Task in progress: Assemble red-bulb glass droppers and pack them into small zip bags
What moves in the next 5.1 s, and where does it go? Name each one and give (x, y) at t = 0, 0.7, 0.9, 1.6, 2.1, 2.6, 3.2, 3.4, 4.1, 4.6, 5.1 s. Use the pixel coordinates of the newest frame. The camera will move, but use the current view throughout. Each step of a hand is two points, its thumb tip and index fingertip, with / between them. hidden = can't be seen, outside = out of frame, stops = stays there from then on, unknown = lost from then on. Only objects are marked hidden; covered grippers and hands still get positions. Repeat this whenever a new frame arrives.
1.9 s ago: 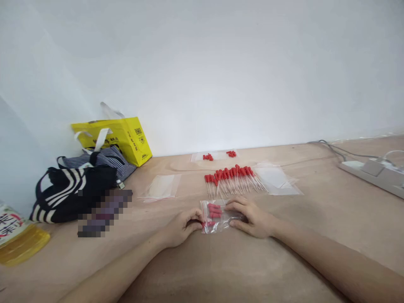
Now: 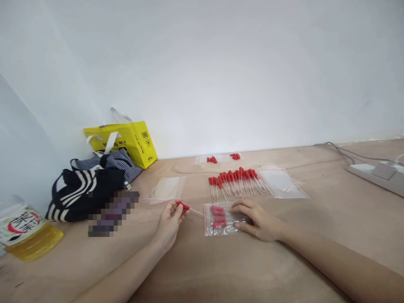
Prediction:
small clear zip bag: (223, 219) (225, 220) (227, 220) (223, 219) (223, 217) (223, 215) (222, 215) (221, 216) (189, 224) (200, 200) (199, 200)
red-bulb glass dropper: (189, 209) (207, 214) (217, 217) hidden hidden hidden hidden hidden hidden hidden hidden
left hand: (185, 204)/(182, 202) (201, 214)/(197, 210) (213, 221)/(211, 218) (205, 224)/(208, 225) (206, 224)/(214, 222) (204, 220)/(211, 218) (207, 225)/(214, 218) (206, 226)/(213, 217) (173, 240)/(175, 237) (199, 218)/(204, 217) (197, 212)/(200, 208)
right hand: (238, 227)/(230, 215) (238, 228)/(230, 214) (237, 227)/(230, 213) (240, 227)/(234, 214) (240, 230)/(236, 215) (240, 232)/(234, 216) (240, 232)/(233, 216) (240, 233)/(231, 213) (233, 246)/(221, 227) (212, 224)/(216, 208) (211, 210)/(204, 206)

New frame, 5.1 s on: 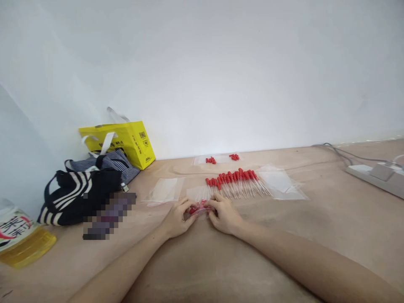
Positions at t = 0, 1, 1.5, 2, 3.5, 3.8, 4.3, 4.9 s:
small clear zip bag: (199, 202) (198, 200) (198, 199) (197, 197) (199, 198) (199, 198) (198, 190) (195, 182)
left hand: (196, 213)/(200, 210) (187, 216)/(192, 218) (186, 212)/(190, 213) (203, 208)/(208, 209) (197, 209)/(200, 208) (180, 211)/(183, 211) (197, 204)/(203, 196) (166, 196)/(161, 193)
right hand: (211, 211)/(203, 208) (215, 211)/(214, 212) (214, 203)/(218, 208) (211, 204)/(215, 208) (209, 204)/(210, 207) (213, 201)/(214, 205) (213, 211)/(211, 208) (240, 213)/(236, 214)

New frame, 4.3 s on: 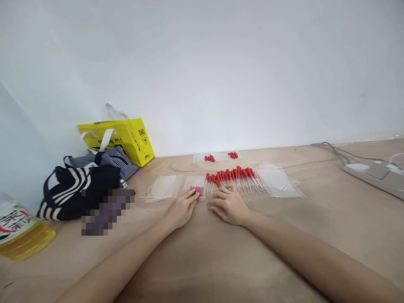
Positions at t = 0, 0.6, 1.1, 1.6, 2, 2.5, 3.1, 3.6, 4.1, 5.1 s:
small clear zip bag: (195, 187) (193, 178) stops
small clear zip bag: (165, 187) (164, 186) (170, 185) (225, 221) (223, 222) (225, 218) (225, 222) (226, 222) (224, 222) (228, 223)
red-bulb glass dropper: hidden (206, 181) (206, 181) (206, 181) (206, 181) (206, 181) (206, 181) (206, 181) (179, 174) (226, 222)
left hand: (195, 201)/(201, 194) (164, 193)/(160, 190) (174, 195)/(179, 190) (217, 228)/(222, 219) (213, 210)/(209, 204) (219, 206)/(213, 194) (205, 191)/(206, 190) (211, 172)/(209, 169) (174, 168)/(174, 166) (217, 218)/(222, 224)
right hand: (211, 208)/(209, 205) (237, 210)/(233, 211) (241, 202)/(235, 194) (225, 250)/(222, 206) (225, 248)/(222, 208) (225, 250)/(222, 198) (223, 249)/(218, 207) (224, 252)/(220, 207) (222, 243)/(220, 208) (223, 245)/(220, 209)

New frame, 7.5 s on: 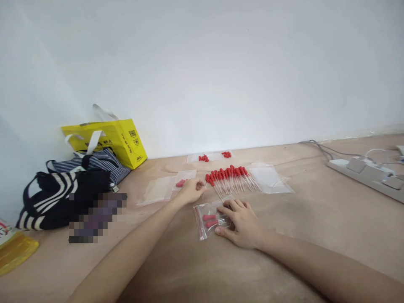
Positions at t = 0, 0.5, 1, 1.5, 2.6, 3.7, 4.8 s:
red-bulb glass dropper: (206, 180) (205, 185) (176, 190) (180, 202) (176, 204) (211, 213) (215, 214)
left hand: (205, 190)/(204, 188) (206, 190)/(204, 186) (185, 197)/(182, 196) (197, 208)/(192, 205) (179, 199)/(174, 195) (204, 214)/(206, 198) (211, 172)/(210, 170)

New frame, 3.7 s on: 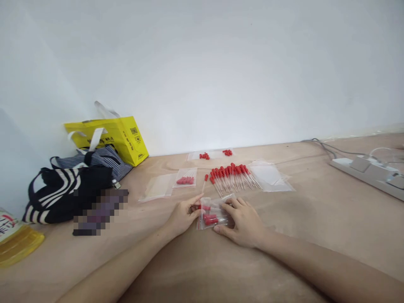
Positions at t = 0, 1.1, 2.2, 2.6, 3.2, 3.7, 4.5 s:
red-bulb glass dropper: (205, 183) (204, 180) (198, 202) (211, 209) (213, 209) stops
left hand: (204, 211)/(206, 195) (211, 170)/(210, 168) (194, 201)/(192, 198) (202, 209)/(203, 208) (202, 203)/(206, 205) (196, 197)/(196, 199) (211, 184)/(210, 182)
right hand: (217, 228)/(219, 209) (223, 231)/(220, 209) stops

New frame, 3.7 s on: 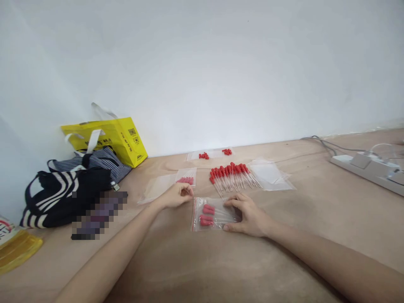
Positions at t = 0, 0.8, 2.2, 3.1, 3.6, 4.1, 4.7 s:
small clear zip bag: (213, 215) (212, 214) (213, 215) (219, 210) (217, 213) (219, 213) (200, 214)
red-bulb glass dropper: (214, 184) (211, 180) (176, 209) (184, 207) (191, 210) (207, 210) (192, 214)
left hand: (196, 198)/(196, 199) (211, 184)/(210, 182) (166, 208)/(169, 210) (174, 207)/(177, 208) (182, 210)/(184, 209) (203, 211)/(203, 209) (180, 213)/(183, 212)

